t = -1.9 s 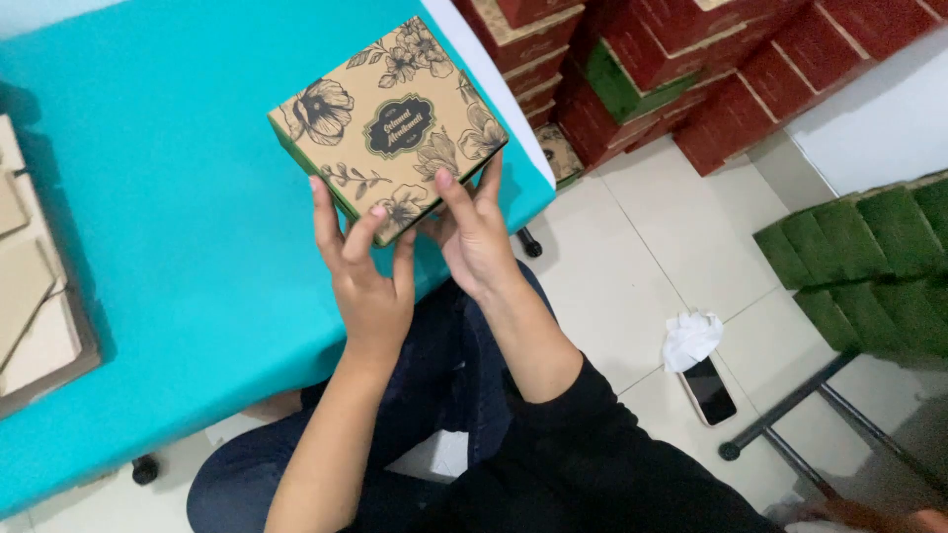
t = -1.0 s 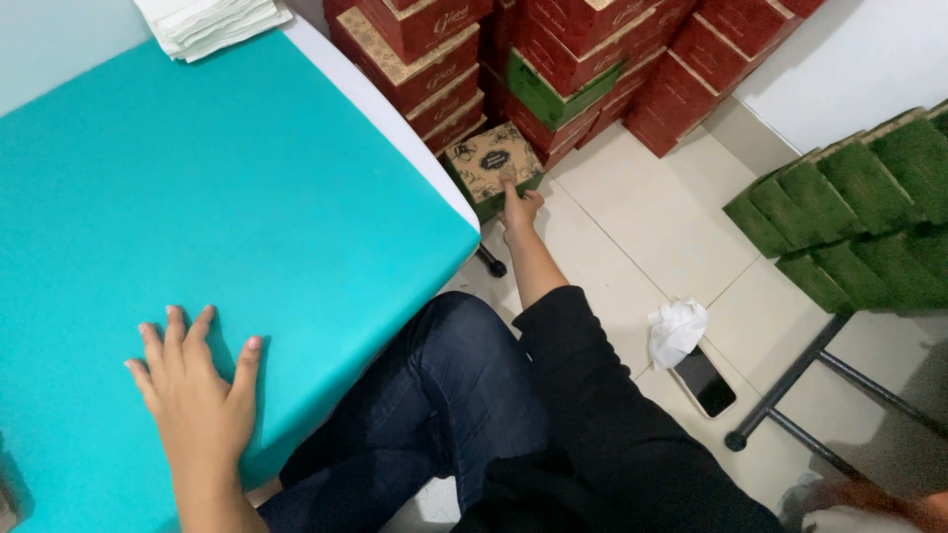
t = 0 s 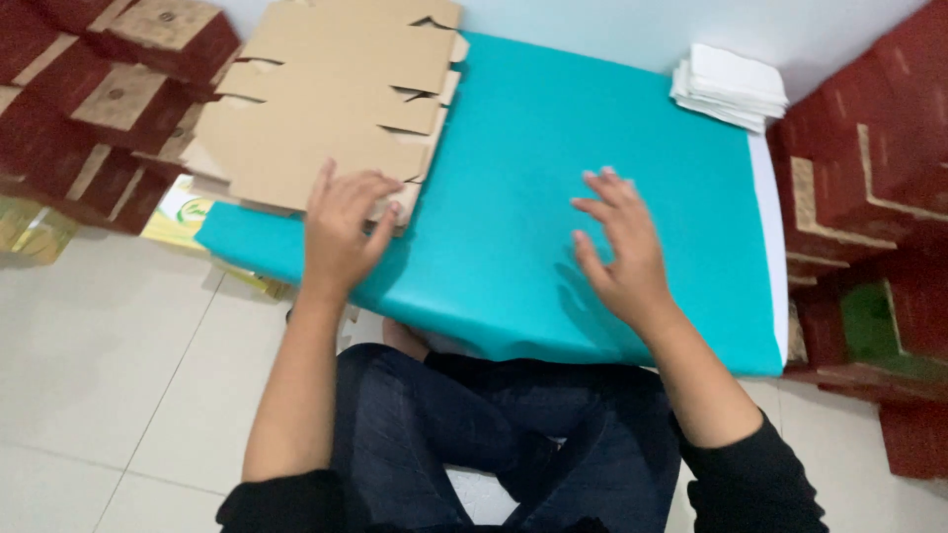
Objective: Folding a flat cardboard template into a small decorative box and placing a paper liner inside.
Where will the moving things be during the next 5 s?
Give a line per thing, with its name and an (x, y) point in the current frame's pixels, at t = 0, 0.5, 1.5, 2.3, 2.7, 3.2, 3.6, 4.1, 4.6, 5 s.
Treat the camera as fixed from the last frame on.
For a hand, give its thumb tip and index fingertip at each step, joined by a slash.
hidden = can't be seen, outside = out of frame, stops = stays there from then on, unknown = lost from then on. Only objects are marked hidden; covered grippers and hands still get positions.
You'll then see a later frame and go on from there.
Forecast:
die-cut cardboard box template with green floral print: (335, 98) (335, 98) (351, 95) (367, 89) (390, 72) (492, 68) (559, 196) (556, 190) (555, 193) (550, 195)
left hand: (400, 205)/(402, 188) (320, 220)/(299, 176) (292, 193)/(294, 181) (267, 153)/(273, 140) (311, 71)/(287, 66) (404, 50)/(408, 38) (491, 264)/(509, 256) (522, 286)/(524, 267) (517, 272)/(529, 238) (513, 268)/(533, 240)
right hand: (577, 233)/(572, 202) (333, 227)/(330, 174) (351, 192)/(339, 181) (369, 149)/(365, 151) (419, 92)/(417, 93) (571, 81)/(555, 38) (601, 299)/(576, 270) (571, 294)/(566, 283) (512, 305)/(521, 264) (555, 321)/(578, 274)

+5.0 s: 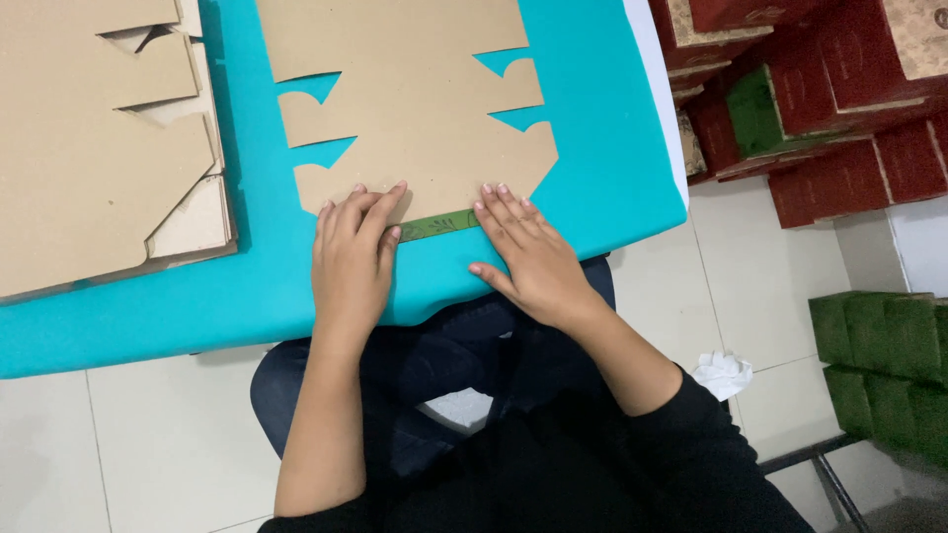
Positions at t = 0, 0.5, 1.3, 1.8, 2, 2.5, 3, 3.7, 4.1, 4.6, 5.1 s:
die-cut cardboard box template with green floral print: (410, 86) (412, 71) (422, 58) (417, 50) (412, 45) (410, 49) (408, 19) (421, 1) (423, 15) (415, 35) (414, 38)
left hand: (396, 229)/(404, 185) (415, 242)/(404, 240) (382, 50)/(348, 4) (407, 93)/(389, 47) (404, 104)/(384, 56) (379, 136)/(349, 63) (322, 48)/outside (263, 9)/outside (332, 52)/(321, 93) (338, 72)/outside (397, 100)/(391, 61)
right hand: (471, 269)/(476, 202) (502, 243)/(505, 168) (478, 58)/(487, 12) (410, 101)/(407, 60) (404, 111)/(393, 62) (469, 128)/(496, 24) (523, 103)/(537, 33) (501, 67)/(506, 47) (497, 56)/(521, 49) (481, 48)/(488, 18) (410, 139)/(399, 92)

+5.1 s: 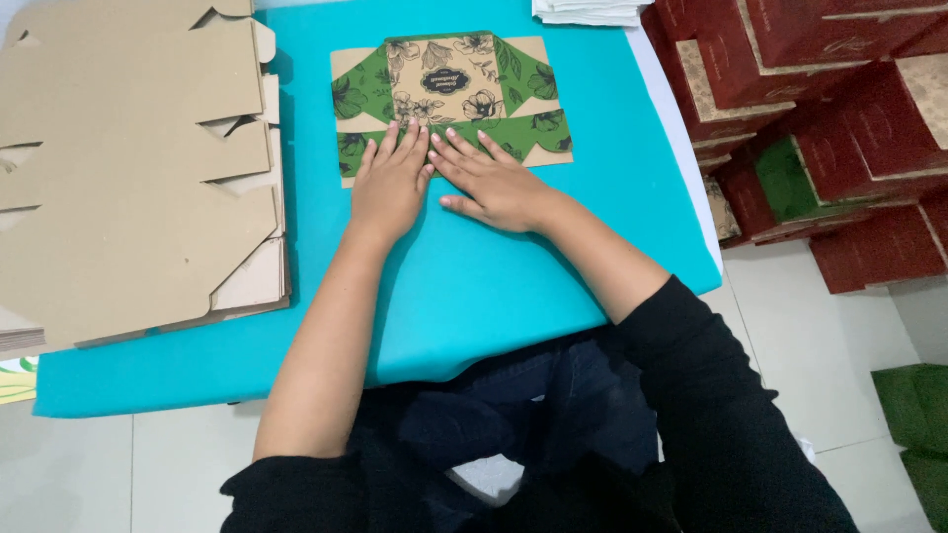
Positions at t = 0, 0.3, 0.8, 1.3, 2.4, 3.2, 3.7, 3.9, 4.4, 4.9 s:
die-cut cardboard box template with green floral print: (447, 113) (446, 111) (456, 112) (459, 98) (452, 117) (452, 152) (453, 154) (453, 155) (454, 154) (466, 138)
left hand: (431, 165)/(426, 131) (414, 162)/(411, 132) (399, 158)/(338, 93) (360, 110)/(312, 55) (362, 143)/(337, 125) (497, 303)/(460, 245) (466, 320)/(434, 258) (460, 323)/(427, 263) (464, 329)/(422, 264) (466, 337)/(411, 267)
right hand: (443, 200)/(433, 158) (478, 199)/(475, 148) (533, 173)/(576, 98) (541, 172)/(550, 124) (566, 108)/(562, 101) (547, 188)/(539, 140) (495, 290)/(496, 223) (501, 286)/(505, 219) (566, 177)/(588, 159) (582, 163)/(583, 140)

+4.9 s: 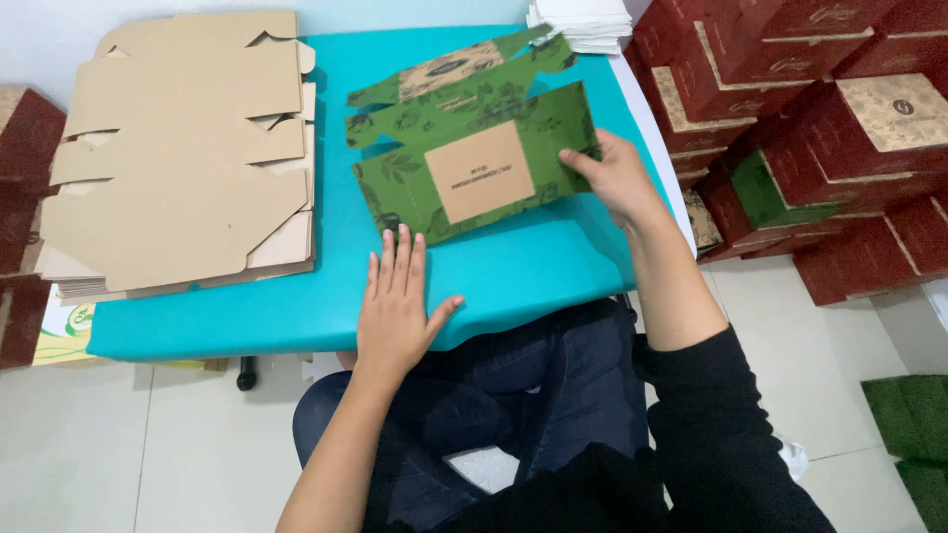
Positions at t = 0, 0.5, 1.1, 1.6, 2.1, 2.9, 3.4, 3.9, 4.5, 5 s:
die-cut cardboard box template with green floral print: (470, 136) (539, 134) (461, 166) (456, 160) stops
left hand: (464, 298)/(420, 235) (465, 300)/(420, 239) (398, 241)/(388, 192) (395, 264)/(383, 199) (368, 248)/(351, 198) (361, 206)/(361, 194) (356, 204)/(357, 179) (380, 198)/(379, 195) (408, 197)/(402, 195) (429, 213)/(435, 197)
right hand: (564, 157)/(566, 140) (560, 191)/(526, 177) (549, 222)/(519, 210) (440, 224)/(423, 194) (422, 208)/(425, 199) (417, 195)/(400, 181) (415, 223)/(397, 203) (480, 248)/(460, 186) (479, 238)/(464, 201) (468, 192)/(480, 192)

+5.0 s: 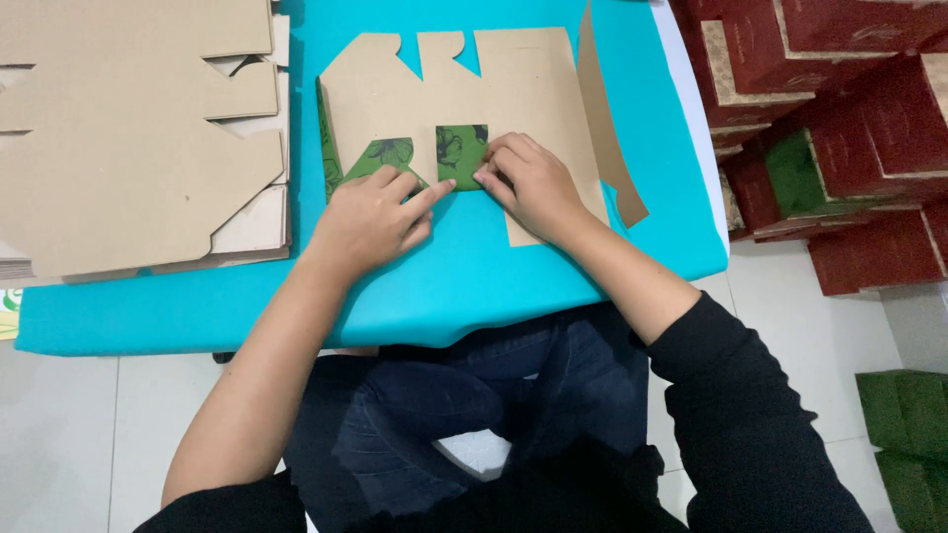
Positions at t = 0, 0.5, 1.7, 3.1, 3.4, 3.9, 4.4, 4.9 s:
die-cut cardboard box template with green floral print: (467, 130) (461, 134) (501, 143) (502, 122) (501, 112) (501, 117) (517, 123) (513, 113)
left hand: (430, 206)/(438, 186) (457, 204)/(437, 189) (537, 254)/(500, 200) (507, 242)/(514, 181) (527, 220)/(514, 174) (522, 223)/(511, 177) (532, 225)/(521, 176) (564, 214)/(545, 173)
right hand: (478, 177)/(492, 178) (473, 192)/(458, 178) (623, 218)/(620, 199) (588, 172)/(608, 177) (583, 163)/(611, 154) (562, 203)/(543, 179) (684, 176)/(669, 157) (659, 186)/(660, 180)

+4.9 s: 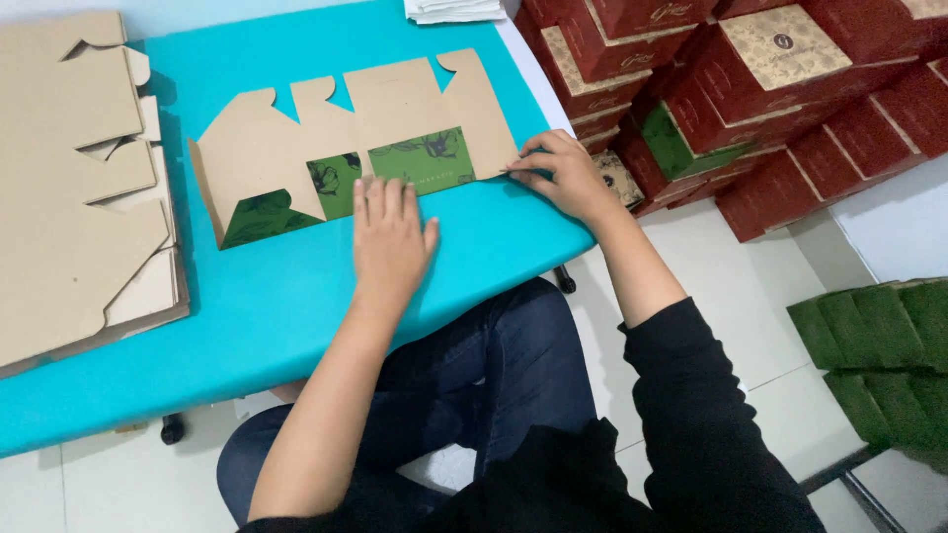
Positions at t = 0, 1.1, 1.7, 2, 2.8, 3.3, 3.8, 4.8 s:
die-cut cardboard box template with green floral print: (360, 144) (361, 143) (380, 178) (392, 204) (377, 186) (376, 180) (363, 187) (377, 181)
left hand: (436, 221)/(409, 189) (503, 206)/(483, 173) (456, 347)/(419, 280) (389, 355)/(351, 317) (303, 329)/(269, 253) (283, 299)/(258, 230) (266, 290)/(256, 248) (272, 264)/(251, 251)
right hand: (513, 176)/(514, 171) (508, 171)/(514, 155) (448, 205)/(439, 182) (440, 216)/(450, 215) (362, 208)/(389, 171) (339, 254)/(335, 216) (299, 265)/(305, 257) (317, 247)/(302, 247)

